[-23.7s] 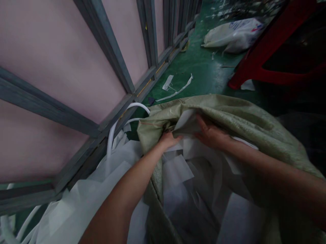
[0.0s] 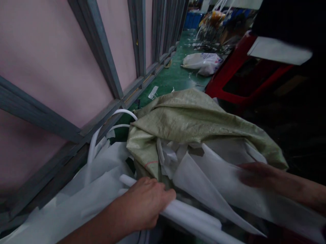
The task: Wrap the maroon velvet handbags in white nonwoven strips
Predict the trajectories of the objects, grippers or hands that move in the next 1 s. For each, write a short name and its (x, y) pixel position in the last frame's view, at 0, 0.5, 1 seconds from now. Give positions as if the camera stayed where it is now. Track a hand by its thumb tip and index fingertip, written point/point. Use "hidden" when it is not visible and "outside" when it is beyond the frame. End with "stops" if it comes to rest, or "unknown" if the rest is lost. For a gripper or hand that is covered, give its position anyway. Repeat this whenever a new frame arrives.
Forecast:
bundle of white foam tubes: (176, 210) (177, 217) (172, 213)
left hand: (155, 206)/(165, 204) (155, 212)/(166, 212) (155, 212)/(167, 210)

